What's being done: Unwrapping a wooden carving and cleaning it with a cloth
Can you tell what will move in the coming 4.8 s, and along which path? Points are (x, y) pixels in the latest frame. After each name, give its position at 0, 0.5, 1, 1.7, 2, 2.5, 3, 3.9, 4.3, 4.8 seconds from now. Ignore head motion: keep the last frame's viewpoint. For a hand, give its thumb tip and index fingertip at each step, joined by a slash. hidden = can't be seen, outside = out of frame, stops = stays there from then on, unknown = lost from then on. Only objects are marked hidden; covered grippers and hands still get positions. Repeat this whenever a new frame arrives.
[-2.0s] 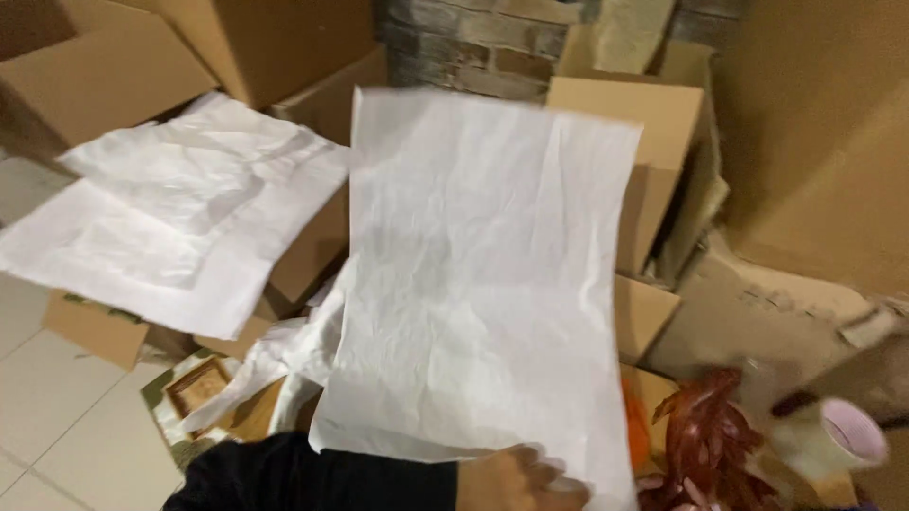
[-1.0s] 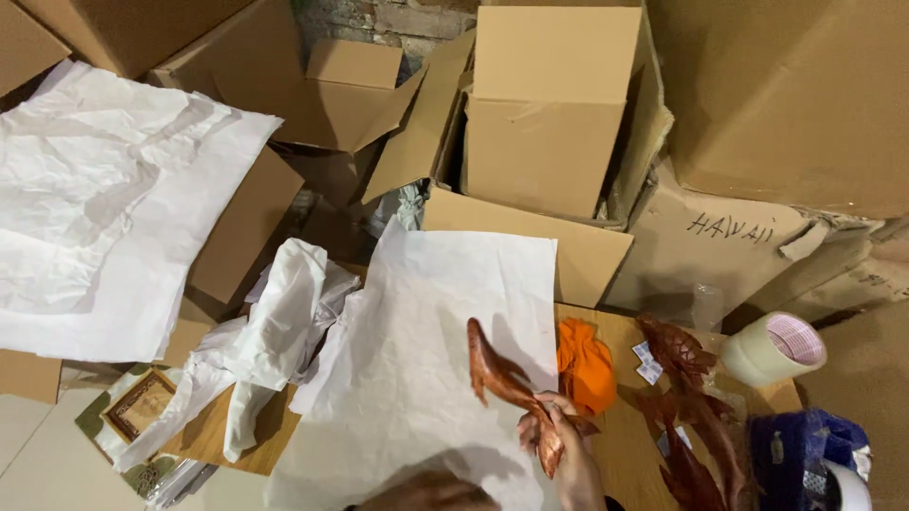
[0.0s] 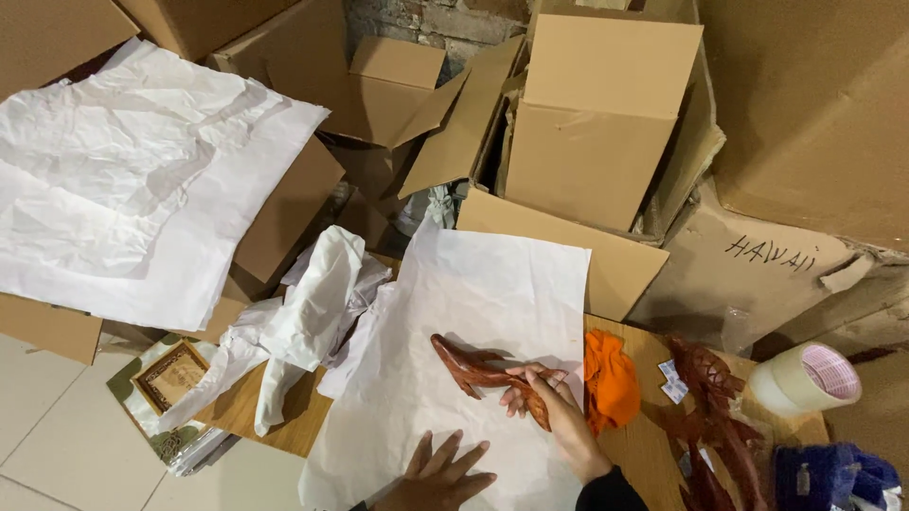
white wrapping paper sheet: (462, 383) (463, 385) (468, 382) (469, 384) (467, 384) (470, 382) (472, 372) (483, 349) (482, 346) (482, 341)
wooden whale carving: (487, 375) (492, 376) (484, 389) (470, 383) (473, 384) (474, 375) (477, 348) stops
left hand: outside/(492, 475) (470, 505)/(492, 481) outside/(497, 484) (447, 488)/(454, 428) outside/(446, 429) (456, 447)/(487, 427) outside/(458, 457) (407, 386)/(410, 359) (491, 421)/(495, 374) (484, 419)/(463, 367)
right hand: (528, 371)/(506, 373) (527, 387)/(507, 381) (486, 463)/(484, 400) (480, 447)/(466, 410) outside/(488, 503) outside/(485, 508) (522, 510)/(515, 506) (527, 393)/(540, 384) (535, 389)/(547, 363) (471, 452)/(487, 385)

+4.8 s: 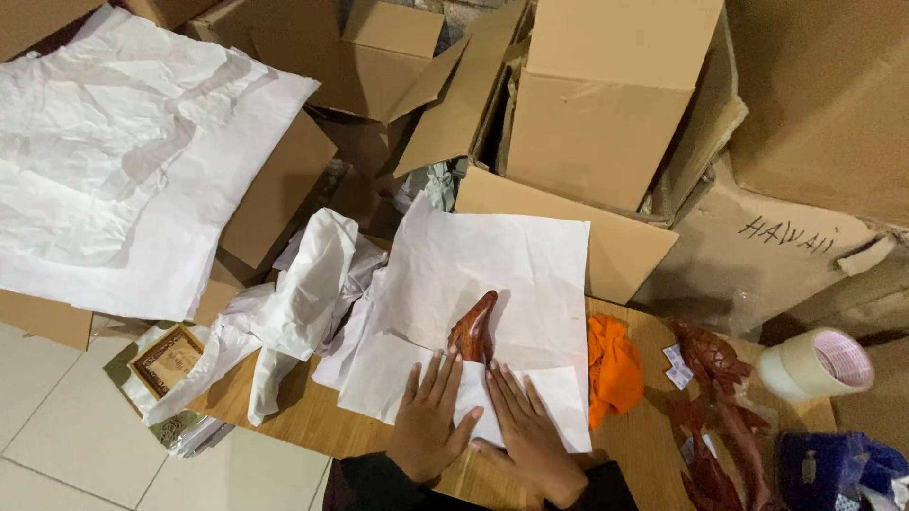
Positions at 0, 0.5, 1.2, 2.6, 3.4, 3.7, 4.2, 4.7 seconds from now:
white wrapping paper sheet: (480, 329) (483, 331) (487, 341) (478, 341) (476, 340) (476, 341) (463, 359) (459, 369)
wooden whale carving: (473, 334) (473, 334) (492, 349) (474, 349) (469, 348) (471, 349) hidden hidden
left hand: (481, 410)/(460, 356) (483, 444)/(465, 365) (477, 404)/(472, 355) (476, 413)/(483, 365) (475, 415)/(482, 367) (474, 414)/(482, 365) (480, 413)/(482, 375) (475, 404)/(465, 358)
right hand: (468, 442)/(485, 374) (497, 450)/(485, 391) (536, 400)/(533, 349) (515, 258)/(520, 236) (528, 253)/(523, 242) (528, 253)/(521, 246) (481, 384)/(483, 385) (497, 387)/(469, 356)

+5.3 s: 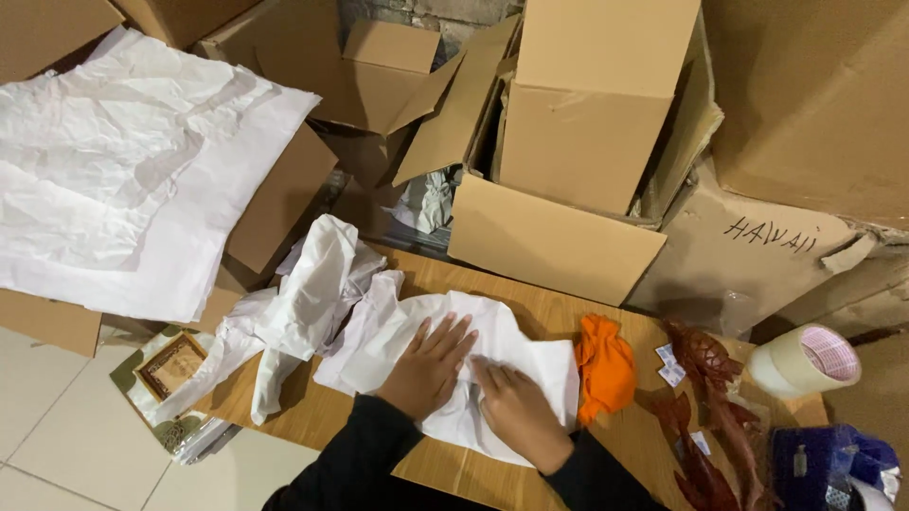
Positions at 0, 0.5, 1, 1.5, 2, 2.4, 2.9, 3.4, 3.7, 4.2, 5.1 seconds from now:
white wrapping paper sheet: (462, 369) (468, 369) (485, 389) (494, 401) (499, 400) (499, 401) (495, 401) (497, 399) (500, 399) (502, 401) (456, 390)
left hand: (458, 364)/(477, 333) (446, 375)/(463, 328) (480, 400)/(468, 349) (491, 417)/(482, 364) (499, 402)/(505, 361) (482, 381)/(486, 335) (473, 385)/(470, 337) (477, 384)/(469, 332) (501, 410)/(513, 356) (522, 418)/(518, 362) (496, 434)/(509, 370)
right hand: (486, 392)/(475, 358) (482, 375)/(503, 331) (504, 398)/(506, 350) (499, 379)/(518, 329) (509, 379)/(515, 339) (513, 376)/(513, 338) (513, 376)/(513, 338) (513, 378)/(520, 339) (515, 380)/(519, 340) (576, 388)/(601, 383) (467, 383)/(472, 389)

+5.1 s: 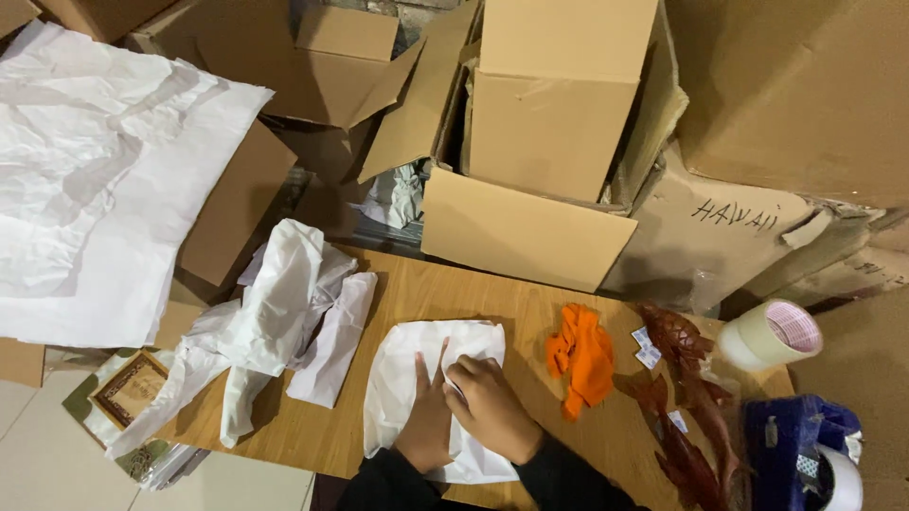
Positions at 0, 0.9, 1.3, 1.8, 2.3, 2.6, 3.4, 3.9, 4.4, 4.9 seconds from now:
white wrapping paper sheet: (438, 395) (439, 402) (442, 392) (447, 397) (447, 398) (444, 396) (442, 403) (444, 414) (444, 396) (438, 396)
left hand: (481, 434)/(490, 369) (463, 435)/(491, 387) (410, 441)/(423, 391) (418, 433)/(417, 408) (404, 425)/(394, 432) (400, 419)/(385, 418) (372, 437)/(400, 417) (363, 468)/(393, 432) (381, 417)/(374, 420) (380, 420)/(370, 416)
right hand: (448, 387)/(454, 393) (491, 380)/(493, 360) (490, 384)/(509, 360) (495, 372)/(505, 354) (494, 375)/(502, 367) (490, 390)/(500, 376) (505, 456)/(492, 408) (512, 435)/(501, 414) (507, 412)/(522, 396) (456, 425)/(428, 390)

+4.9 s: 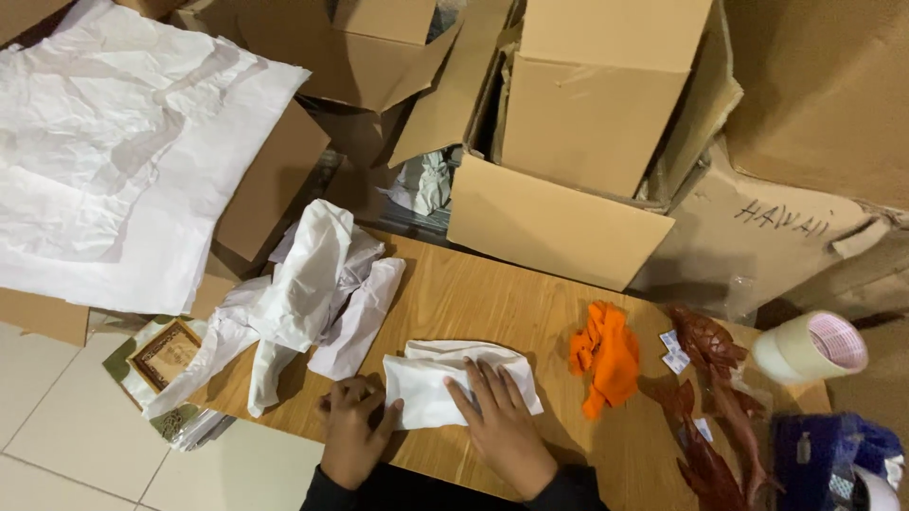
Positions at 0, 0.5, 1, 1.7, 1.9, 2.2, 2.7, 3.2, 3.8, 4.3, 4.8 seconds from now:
white wrapping paper sheet: (459, 385) (456, 382) (503, 382) (505, 409) (516, 399) (516, 404) (520, 398) (514, 400) (521, 391) (520, 390) (529, 382)
left hand: (400, 403)/(390, 399) (406, 406)/(391, 367) (468, 387)/(459, 373) (471, 417)/(478, 414) (464, 404)/(469, 415) (464, 404)/(476, 405) (461, 400)/(468, 418) (502, 417)/(513, 382) (482, 430)/(547, 396) (503, 422)/(542, 402) (495, 437)/(565, 404)
right hand: (474, 415)/(449, 378) (484, 397)/(462, 371) (502, 413)/(500, 409) (538, 419)/(541, 398) (548, 416)/(525, 403) (545, 412)/(523, 398) (529, 423)/(508, 403) (527, 427)/(514, 411) (561, 434)/(573, 423) (579, 409)/(593, 405) outside

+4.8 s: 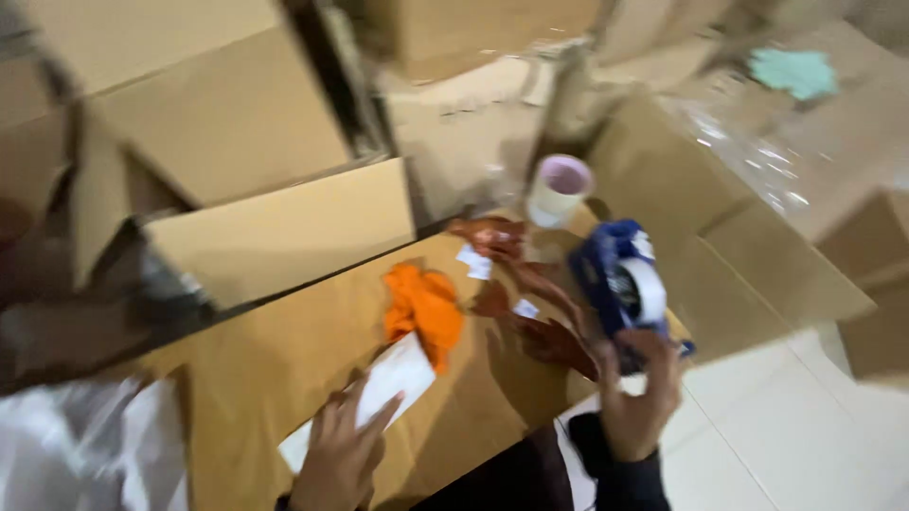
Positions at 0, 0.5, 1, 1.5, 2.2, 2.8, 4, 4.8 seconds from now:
white wrapping paper sheet: (362, 402) (379, 392) (374, 388) (365, 389) (371, 386) (366, 390) (374, 394) (361, 411)
strip of clear tape: hidden hidden hidden hidden hidden (669, 352) (673, 372) (417, 366)
left hand: (370, 471)/(399, 396) (371, 427)/(390, 399) (364, 419)/(380, 398) (372, 416)/(368, 392) (370, 418)/(380, 401) (367, 409)/(357, 392) (369, 429)/(387, 402) (365, 459)/(402, 401)
right hand: (610, 350)/(622, 341) (664, 329)/(654, 344) (693, 337)/(684, 353) (690, 358)/(682, 380) (691, 357)/(682, 374) (678, 356)/(667, 378) (683, 379)/(670, 374) (415, 383)/(420, 353)

